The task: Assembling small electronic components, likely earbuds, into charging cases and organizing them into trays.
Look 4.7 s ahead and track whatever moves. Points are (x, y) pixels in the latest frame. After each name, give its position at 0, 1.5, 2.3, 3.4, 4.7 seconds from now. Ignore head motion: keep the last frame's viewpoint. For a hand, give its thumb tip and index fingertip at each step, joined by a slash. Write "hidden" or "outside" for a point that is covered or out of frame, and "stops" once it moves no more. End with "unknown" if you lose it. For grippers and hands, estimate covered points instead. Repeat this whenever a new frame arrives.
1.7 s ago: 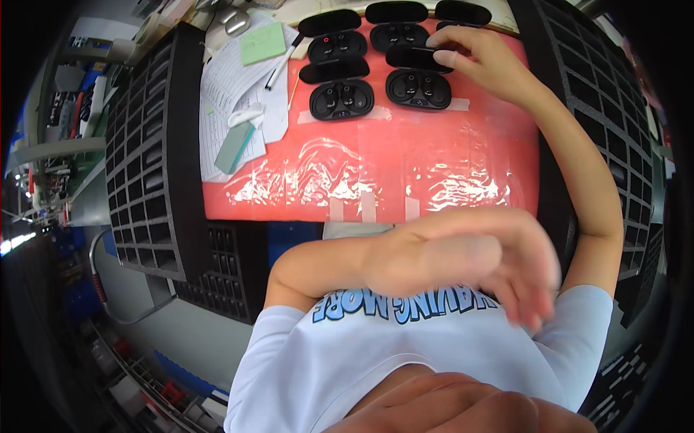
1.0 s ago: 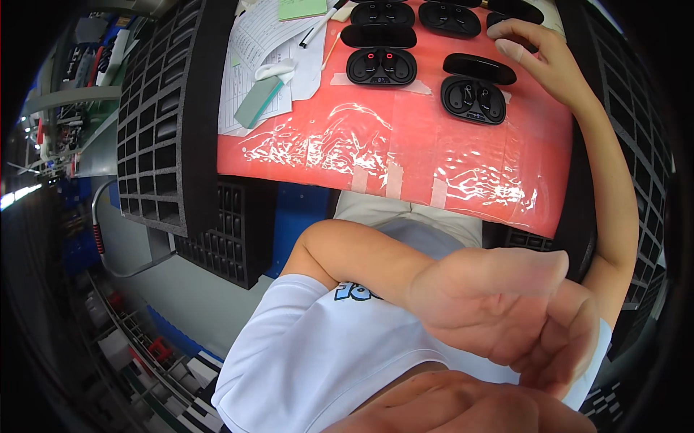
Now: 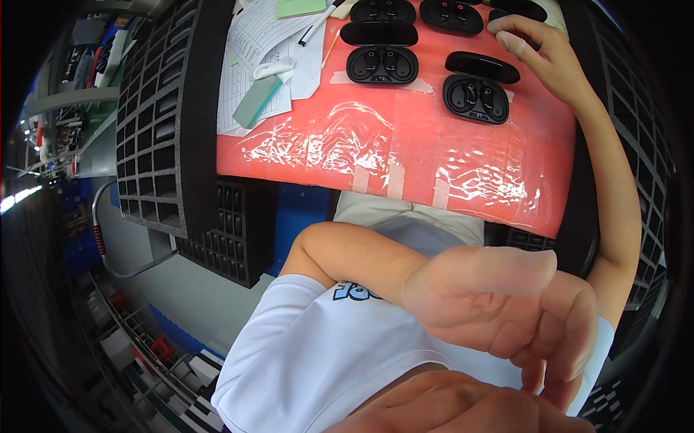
left hand: (550, 224)/(572, 370) (551, 236)/(550, 375) (550, 233)/(541, 384) (560, 238)/(560, 378) (552, 248)/(552, 392)

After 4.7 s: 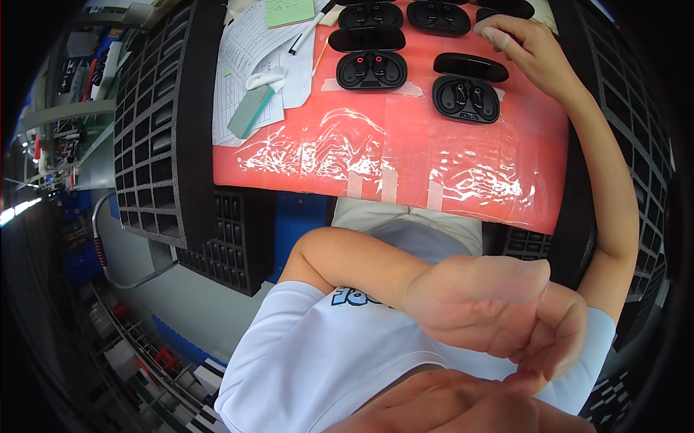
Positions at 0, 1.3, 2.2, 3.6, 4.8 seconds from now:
black earbud charging case: (371, 65) (378, 66) (374, 27) hidden hidden
black earbud charging case: (370, 16) (370, 16) (390, 14) hidden hidden
black earbud charging case: (438, 17) (438, 18) (496, 29) (138, 181) hidden
black earbud charging case: (502, 15) hidden (522, 35) (129, 160) hidden
left hand: (541, 243)/(550, 388) (363, 50)/(369, 37) (402, 31)/(373, 26) (151, 229)/(150, 227) (226, 96)/(193, 68)
right hand: (487, 33)/(482, 28) (452, 2)/outside (527, 33)/(504, 22) (147, 194)/(146, 147) (627, 237)/(633, 219)

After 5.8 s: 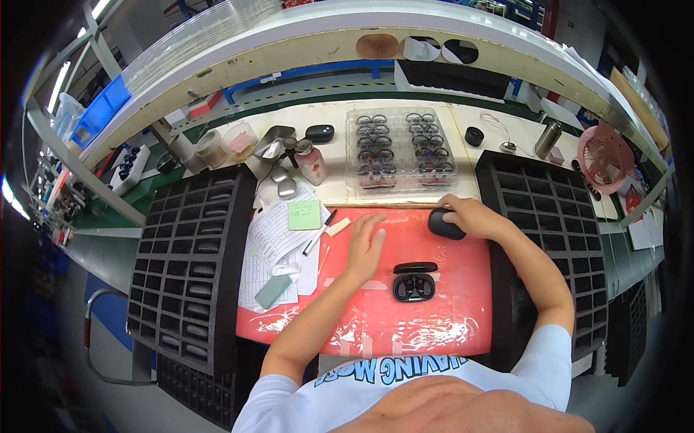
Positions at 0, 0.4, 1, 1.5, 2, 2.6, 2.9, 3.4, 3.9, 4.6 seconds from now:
black earbud charging case: (414, 285) (414, 285) (414, 285) (414, 285) (416, 286) (157, 321) hidden hidden hidden hidden
black earbud charging case: (446, 224) (431, 224) (432, 224) (431, 225) (427, 223) (436, 218) (435, 222) (371, 236) (377, 248) (363, 247)
clear plastic tray: (400, 147) (400, 147) (400, 147) (400, 147) (400, 147) (400, 147) (400, 147) (400, 147) (398, 147) (245, 179)
left hand: (383, 233)/(383, 218) (382, 234)/(383, 220) (387, 233)/(391, 219) (387, 233)/(392, 224) (411, 304)/(410, 280) (164, 320)/(153, 307) (200, 329)/(176, 312) (375, 246)/(367, 219) (376, 264)/(368, 235) (370, 256)/(364, 228)
right hand: (451, 220)/(447, 206) (434, 246)/(426, 206) (439, 239)/(429, 201) (439, 238)/(429, 204) (440, 231)/(422, 199) (450, 222)/(433, 195) (450, 226)/(432, 199) (385, 248)/(372, 209) (396, 195)/(390, 167) (295, 233)/(260, 232)

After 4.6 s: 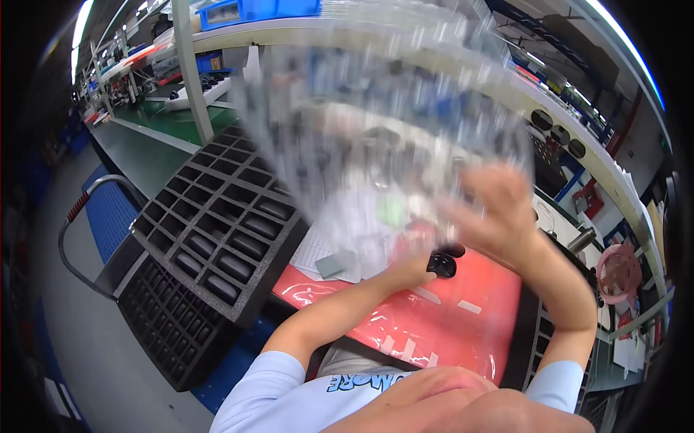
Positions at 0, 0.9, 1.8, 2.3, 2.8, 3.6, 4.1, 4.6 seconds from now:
black earbud charging case: (442, 262) (448, 259) (463, 252) (463, 252) (463, 252) (463, 252) (461, 263) (456, 260)
black ear-hook earbud: hidden hidden (482, 212) (456, 264) (456, 253) (448, 252) hidden hidden
black ear-hook earbud: hidden hidden (486, 218) (478, 271) (468, 267) (458, 263) hidden hidden
left hand: (433, 276)/(440, 250) (437, 276)/(437, 250) (438, 252)/(440, 238) (450, 257)/(454, 256) (449, 248)/(459, 247) (442, 263)/(451, 245) (435, 272)/(444, 258) (438, 278)/(455, 263)
right hand: (457, 211)/(448, 192) (418, 34)/(427, 5) (484, 204)/(479, 206) (484, 264)/(472, 263) (476, 273)/(469, 260) (460, 270)/(459, 261) (569, 297)/(572, 292) (563, 373)/(568, 353)

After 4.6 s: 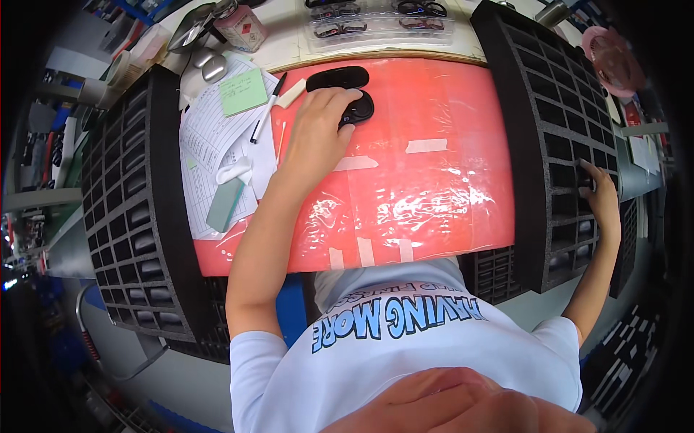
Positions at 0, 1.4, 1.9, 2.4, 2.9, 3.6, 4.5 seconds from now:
black earbud charging case: (347, 101) (329, 100) stops
black earbud charging case: (583, 179) (396, 90) stops
black ear-hook earbud: hidden hidden hidden (438, 7) (416, 40) (375, 108) (365, 107)
black ear-hook earbud: hidden hidden hidden (451, 16) (440, 43) (417, 97) (414, 89)
left hand: (349, 129)/(358, 97) (398, 159)/(394, 110) (398, 158)/(394, 120) (388, 134)/(387, 109) (400, 149)/(401, 137) (362, 115)/(365, 94) (360, 112)/(359, 92)
right hand: (587, 191)/(586, 162) (404, 62)/(393, 52) (430, 14)/outside outside/(432, 1) (419, 138)/(415, 136) (433, 105)/(416, 88) (426, 98)/(409, 80)

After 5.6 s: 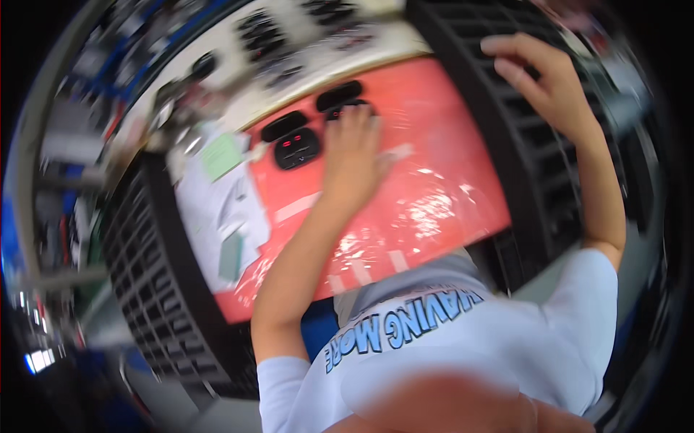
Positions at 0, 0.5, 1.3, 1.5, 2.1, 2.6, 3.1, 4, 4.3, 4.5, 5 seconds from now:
black earbud charging case: (346, 107) (361, 109) (354, 111) stops
black earbud charging case: hidden (585, 188) (463, 152) (434, 130) (411, 96) stops
black ear-hook earbud: hidden hidden hidden hidden hidden outside (402, 146) (368, 126) (395, 104) (408, 103) (431, 105)
black ear-hook earbud: hidden hidden hidden hidden hidden outside (436, 136) (424, 87) (420, 87) (422, 93) (448, 102)
left hand: (399, 155)/(382, 117) (393, 155)/(394, 126) (453, 186)/(440, 131) (429, 163)/(400, 118) (417, 160)/(410, 132) (392, 140)/(386, 117) (405, 145)/(402, 131) (376, 135)/(374, 104) (397, 121)/(389, 88) (405, 116)/(400, 88) (427, 199)/(432, 162)
right hand: (514, 73)/(502, 54) (593, 200)/(592, 181) (471, 162)/(451, 125) (448, 119)/(422, 96) (376, 15)/(363, 3) outside (426, 127)/(417, 127) (433, 94)/(420, 77) (427, 84)/(419, 72) (421, 75)/(416, 68) (512, 124)/(504, 99)

